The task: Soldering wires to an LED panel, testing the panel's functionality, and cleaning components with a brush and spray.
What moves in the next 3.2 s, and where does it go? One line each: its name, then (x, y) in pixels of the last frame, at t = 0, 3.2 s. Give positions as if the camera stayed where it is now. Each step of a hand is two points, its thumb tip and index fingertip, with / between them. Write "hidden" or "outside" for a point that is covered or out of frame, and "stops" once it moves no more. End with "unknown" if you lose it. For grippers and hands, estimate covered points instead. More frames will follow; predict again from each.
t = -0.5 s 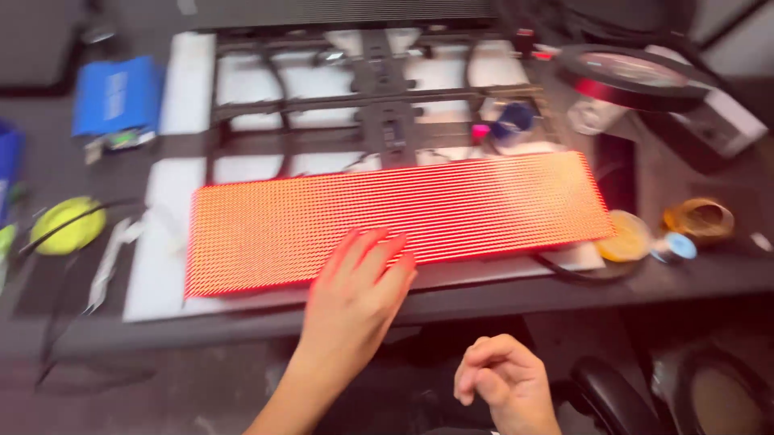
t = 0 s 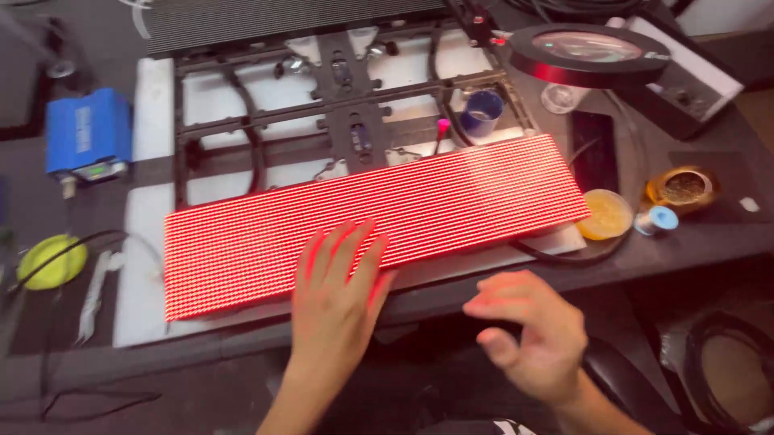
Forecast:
left hand: (389, 271)/(384, 240) (352, 287)/(359, 283)
right hand: (485, 335)/(473, 310) (474, 365)/(446, 356)

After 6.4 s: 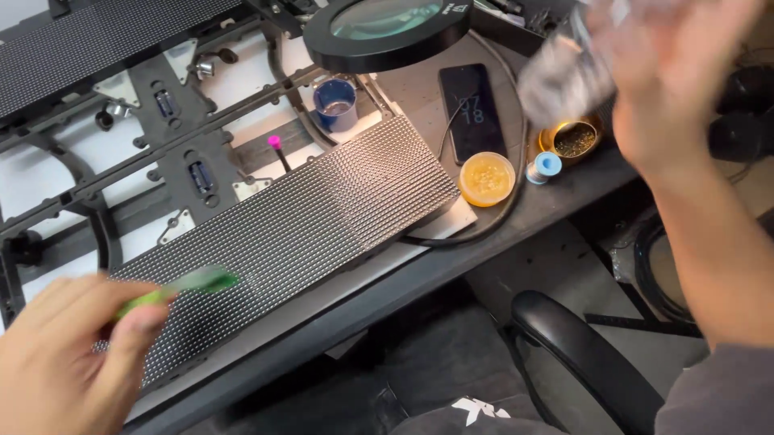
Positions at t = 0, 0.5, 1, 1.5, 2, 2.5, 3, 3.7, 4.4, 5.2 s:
green toothbrush: (160, 296) (366, 149) (392, 120) (427, 120) (446, 114) (437, 111) (429, 119) (421, 91) (493, 100) (514, 71)
clear spray bottle: (571, 70) (528, 243) (514, 226) (521, 215) (505, 223) (499, 247) (494, 253) (499, 258) (510, 261) (529, 256)
left hand: (158, 304)/(168, 298) (371, 161)/(299, 199) (395, 134)/(324, 175) (433, 137)/(371, 164) (448, 157)/(382, 162) (444, 157)/(378, 158) (444, 158)/(377, 162) (428, 123)/(357, 154) (460, 113)/(454, 112) (521, 88)/(466, 66)
right hand: (636, 56)/outside (513, 245)/(493, 179) (501, 233)/(482, 176) (503, 203)/(524, 139) (492, 201)/(524, 150) (487, 225)/(523, 176) (489, 226)/(521, 178) (494, 228)/(523, 182) (506, 234)/(532, 182) (534, 229)/(560, 175)

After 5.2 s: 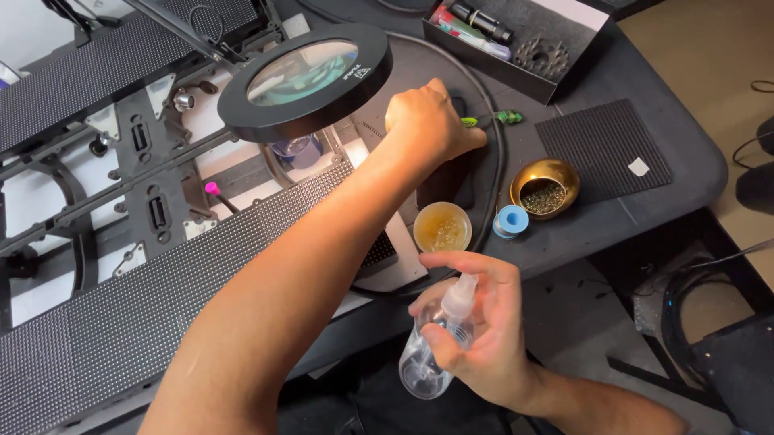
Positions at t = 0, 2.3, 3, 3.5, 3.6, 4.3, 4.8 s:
green toothbrush: (464, 122) hidden hidden hidden hidden (214, 378) (228, 375)
clear spray bottle: (437, 347) (357, 377) (263, 366) (242, 364) (247, 364) (251, 365) (265, 362)
left hand: (485, 135)/(430, 106) (336, 364)/(359, 364) (255, 373)/(259, 326) (262, 398)/(240, 323) (269, 400)/(241, 323) (273, 395)/(246, 318) (288, 391)/(258, 318)
right hand: (425, 327)/(459, 270) (434, 169)/(407, 163) (427, 138)/(409, 124) (420, 164)/(394, 155) (419, 168)/(392, 162) (436, 166)/(420, 163) (453, 152)/(440, 144)

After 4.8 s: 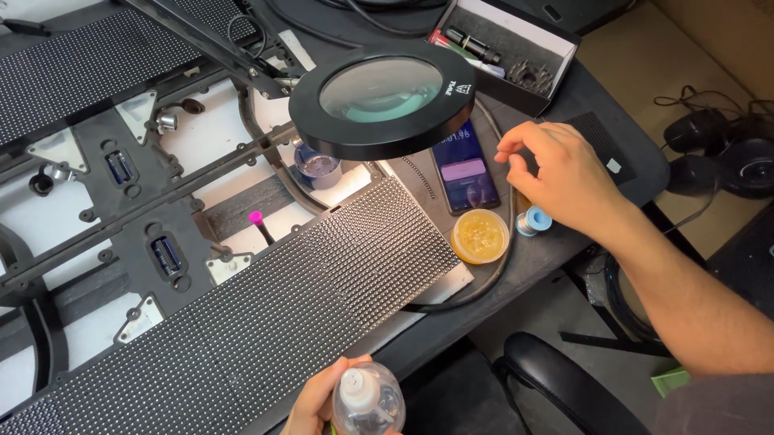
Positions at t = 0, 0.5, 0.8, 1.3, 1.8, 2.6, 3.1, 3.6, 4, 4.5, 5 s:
green toothbrush: (330, 429) (331, 425) (332, 426) outside outside outside outside outside outside outside outside
clear spray bottle: (368, 404) (368, 401) (369, 400) (368, 403) outside outside outside outside outside outside outside
left hand: (403, 428)/(344, 357) (404, 428)/(346, 355) (405, 431)/(345, 354) (411, 432)/(347, 363) outside/(385, 411) outside outside outside outside outside outside
right hand: (518, 161)/(505, 154) (516, 159)/(504, 156) (517, 158)/(502, 157) (498, 145)/(496, 137) outside/(428, 385) outside outside outside outside outside outside

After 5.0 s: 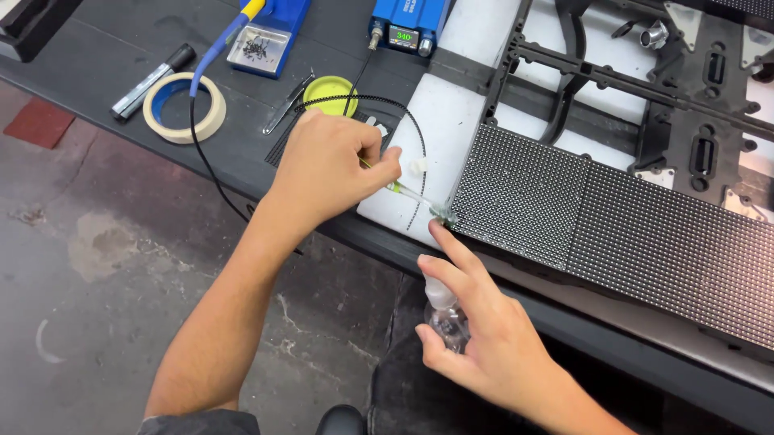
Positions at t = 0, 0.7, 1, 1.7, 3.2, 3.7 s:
green toothbrush: (387, 181) (388, 157) (394, 167) (392, 175) (424, 186) (424, 186)
clear spray bottle: (449, 319) (444, 318) (445, 319) (443, 321) outside (586, 412)
left hand: (394, 155)/(362, 174) (390, 124)/(357, 146) (401, 133)/(369, 154) (400, 144)/(373, 160) (530, 340)/(546, 362) outside/(603, 348)
right hand: (424, 333)/(421, 261) (428, 322)/(420, 262) (427, 322)/(419, 262) (425, 326)/(420, 264) outside outside

